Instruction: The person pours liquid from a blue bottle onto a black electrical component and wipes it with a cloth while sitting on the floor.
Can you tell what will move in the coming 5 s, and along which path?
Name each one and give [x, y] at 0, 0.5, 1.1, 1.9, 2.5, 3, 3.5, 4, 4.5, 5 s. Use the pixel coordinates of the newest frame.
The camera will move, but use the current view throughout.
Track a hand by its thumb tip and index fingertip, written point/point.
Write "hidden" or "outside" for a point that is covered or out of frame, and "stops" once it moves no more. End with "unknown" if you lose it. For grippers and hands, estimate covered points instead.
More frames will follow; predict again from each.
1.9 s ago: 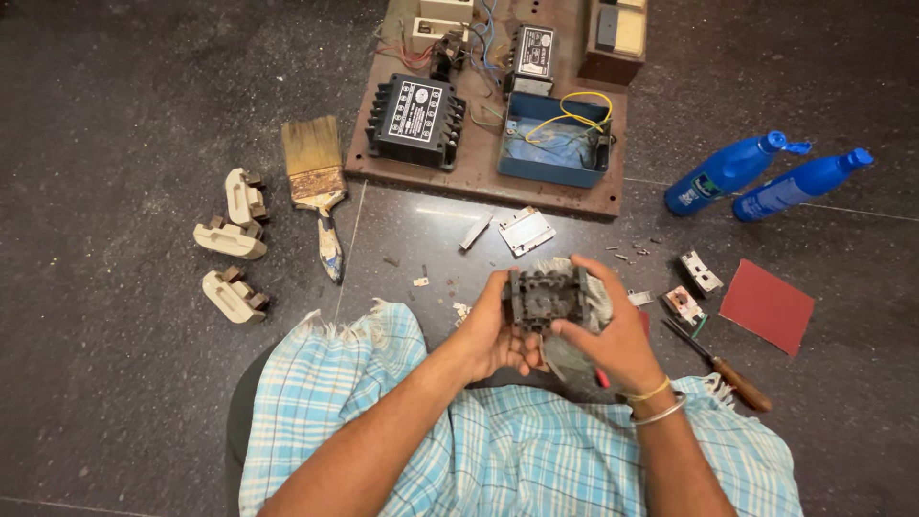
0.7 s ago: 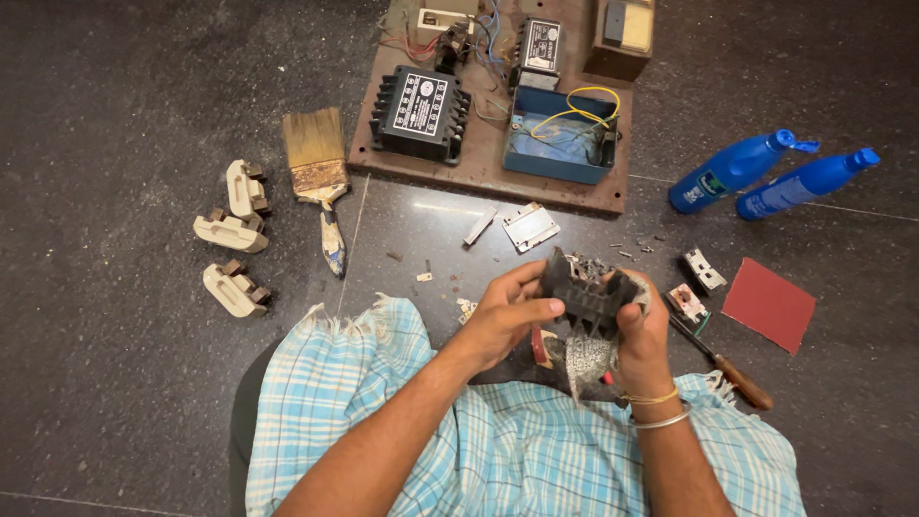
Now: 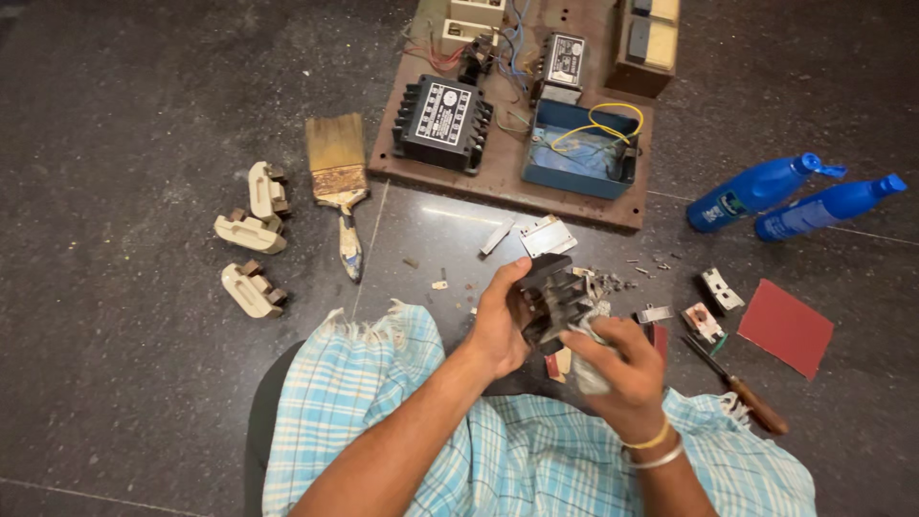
black finned electrical component: [550, 300] [534, 281] [529, 254] [542, 245] [544, 238] [551, 244] [554, 247] [561, 243] [563, 243] [552, 248]
grey cloth rag: [589, 355] [637, 398] [619, 385] stops
blue plastic bottle with open flip cap: [750, 192] [750, 192] [750, 181] [619, 273] [565, 266] [571, 239] [577, 236] [579, 225] [528, 230] [799, 191]
left hand: [520, 257]/[566, 269] [496, 249]/[551, 248] [484, 238]/[537, 235] [497, 246]/[550, 235] [494, 245]/[570, 232] [516, 257]/[572, 230] [513, 255]/[582, 237] [515, 254]/[587, 240] [511, 247]/[592, 238] [494, 247]/[600, 245]
right hand: [565, 363]/[576, 338] [625, 349]/[640, 342] [730, 186]/[813, 170] [646, 308]/[671, 231] [654, 296]/[637, 201] [672, 278]/[633, 185] [675, 273]/[628, 188] [674, 257]/[623, 185] [663, 260]/[625, 177] [810, 211]/[915, 144]

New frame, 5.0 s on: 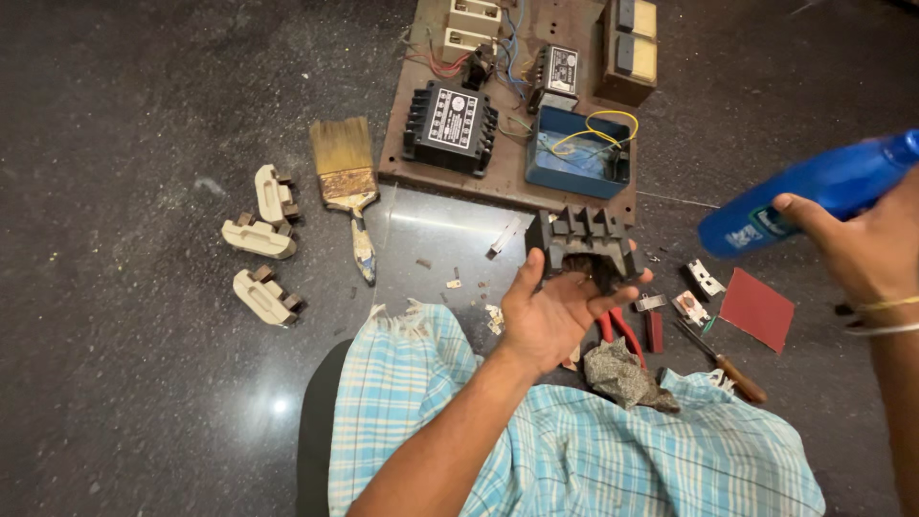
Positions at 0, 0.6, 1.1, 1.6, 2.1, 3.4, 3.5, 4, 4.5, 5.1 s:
black finned electrical component: [582, 247] [576, 243] [587, 257] [583, 261] [574, 266] [571, 279] [566, 273] stops
grey cloth rag: [623, 376] [623, 376] [608, 367] [665, 370] [616, 348] [607, 320] [607, 313] [608, 318] [622, 293] [593, 303]
blue plastic bottle with open flip cap: [804, 197] [750, 217] [768, 224] stops
left hand: [530, 246]/[622, 243] [530, 254]/[587, 236] [545, 247]/[569, 207] [548, 249]/[568, 229] [552, 263]/[559, 236] [553, 275]/[559, 255] [547, 273]/[556, 253] [544, 272]/[551, 256] [558, 282]/[540, 258] [550, 286]/[530, 256]
right hand: [781, 215]/[861, 161] [729, 217]/[795, 201] [602, 372]/[611, 349] [693, 353]/[696, 360] [643, 298]/[657, 282] [582, 327]/[574, 300] [588, 328]/[572, 298] [571, 330]/[563, 295] [586, 307]/[598, 270] [577, 321]/[576, 293]

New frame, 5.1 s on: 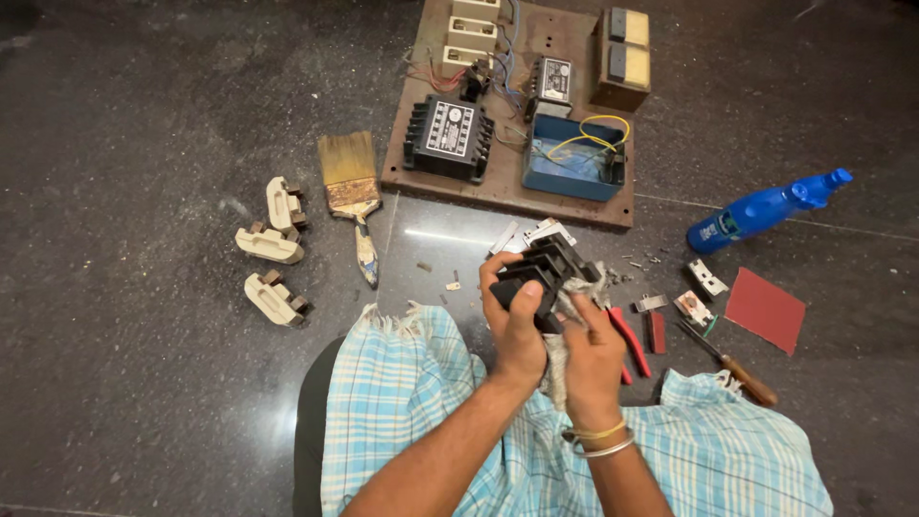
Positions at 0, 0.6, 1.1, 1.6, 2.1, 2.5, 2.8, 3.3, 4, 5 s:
black finned electrical component: [543, 279] [556, 288] [534, 281] [533, 277] [533, 274] [537, 283] [548, 288] [546, 288] [559, 301] [555, 308]
grey cloth rag: [574, 304] [615, 280] [601, 292] [583, 296] [582, 292] [586, 299] [582, 333] [582, 299] [599, 294] [598, 292]
left hand: [531, 289]/[514, 261] [559, 302]/[534, 260] [524, 288]/[516, 257] [513, 282]/[508, 253] [506, 272]/[514, 260] [522, 277]/[524, 265] [536, 272]/[537, 267] [534, 281]/[538, 277] [541, 270]/[556, 274] [529, 272]/[545, 279]
right hand: [567, 325]/[566, 297] [590, 308]/[600, 291] [576, 305]/[578, 279] [567, 312]/[573, 285] [554, 315]/[545, 280] [566, 315]/[558, 288] [605, 312]/[594, 297] [565, 324]/[558, 295] [588, 324]/[582, 304] [584, 320]/[581, 305]

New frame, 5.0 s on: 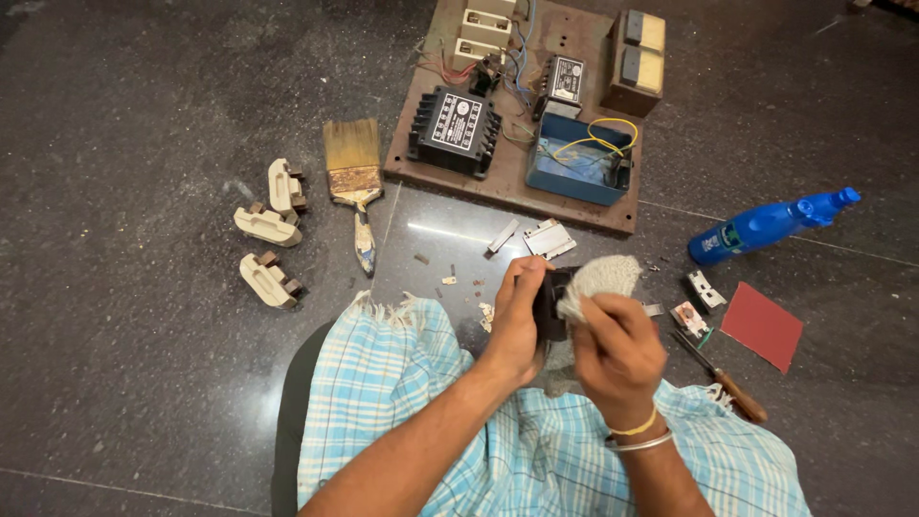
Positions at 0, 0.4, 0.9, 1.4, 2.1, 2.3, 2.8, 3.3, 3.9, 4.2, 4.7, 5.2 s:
black finned electrical component: [554, 302] [551, 307] [544, 308] [547, 305] [544, 305] [550, 308] [547, 310] [550, 314] [552, 317] [550, 317] [560, 318] [557, 331]
grey cloth rag: [597, 287] [586, 286] [575, 278] [572, 279] [593, 287] [603, 286] [584, 291] [575, 366] stops
left hand: [530, 264]/[546, 272] [530, 266]/[543, 271] [530, 261]/[543, 268] [531, 267]/[537, 276] [517, 266]/[542, 272] [527, 271]/[547, 278] [527, 273]/[545, 278] [550, 263]/[559, 280] [551, 266]/[557, 288] [555, 267]/[565, 288] [566, 277]/[569, 302] [573, 279]/[574, 307]
right hand: [582, 315]/[580, 299] [575, 312]/[566, 297] [571, 307]/[549, 294] [578, 308]/[560, 282] [587, 322]/[579, 285] [593, 309]/[583, 281] [573, 309]/[573, 283] [593, 335]/[583, 309] [583, 323]/[585, 309] [584, 325]/[580, 300] [591, 331]/[590, 307] [591, 331]/[590, 311]

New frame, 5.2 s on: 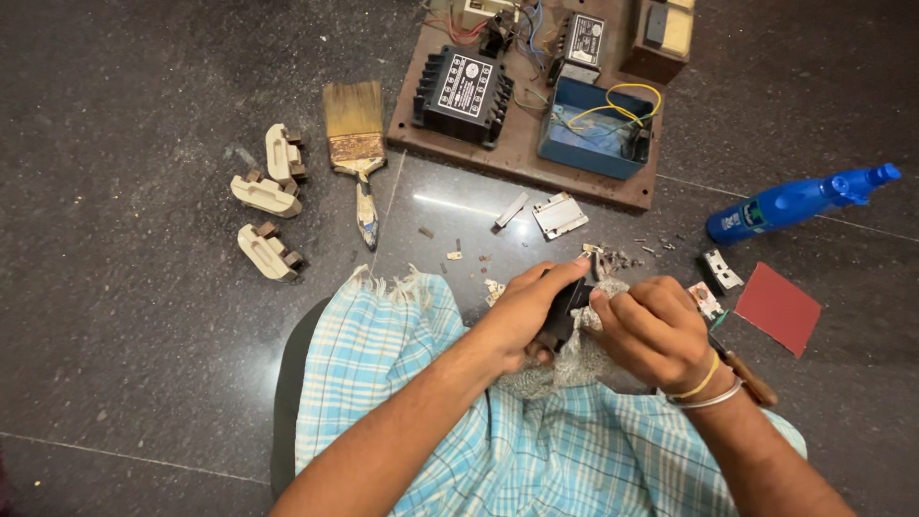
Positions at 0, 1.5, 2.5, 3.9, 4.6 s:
black finned electrical component: [561, 313] [560, 300] [560, 284] [571, 293] [564, 301]
grey cloth rag: [577, 353] [588, 324] [606, 285] [596, 318] [600, 317]
left hand: [580, 260]/[580, 289] [547, 258]/[564, 268] [521, 256]/[543, 267] [562, 283]/[564, 262] [564, 277]/[561, 272]
right hand: [597, 314]/[597, 294] [601, 310]/[608, 262] [571, 331]/[574, 289] [606, 319]/[615, 270] [593, 323]/[628, 254]

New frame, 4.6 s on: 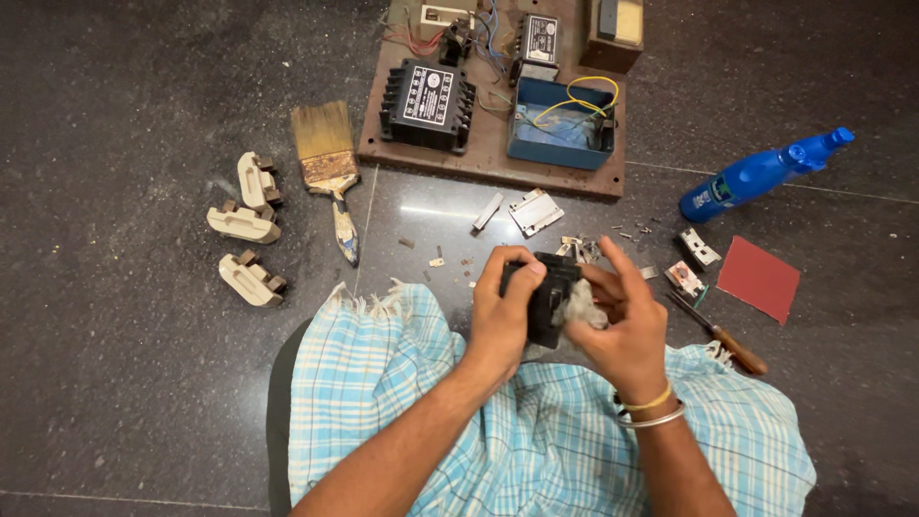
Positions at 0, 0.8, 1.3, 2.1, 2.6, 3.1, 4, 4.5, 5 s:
black finned electrical component: [544, 296] [556, 297] [563, 294] [560, 298] [559, 299] [554, 301] [555, 295] [563, 312] [562, 325]
grey cloth rag: [582, 307] [600, 302] [605, 328] [607, 321] [600, 321] [594, 308] [603, 297] [602, 305] [598, 305]
left hand: [541, 272]/[538, 267] [545, 283]/[548, 267] [554, 290]/[551, 263] [568, 294]/[550, 268] [560, 285]/[549, 269] [526, 267]/[551, 265] [564, 337]/[563, 242] [596, 390]/[569, 253] [594, 396]/[580, 258]
right hand: [576, 315]/[603, 242] [598, 293]/[613, 258] [584, 320]/[603, 264] [568, 326]/[623, 268] [577, 338]/[623, 270] [603, 312]/[603, 270] [601, 322]/[610, 246] [576, 323]/[605, 248] [583, 323]/[606, 275]

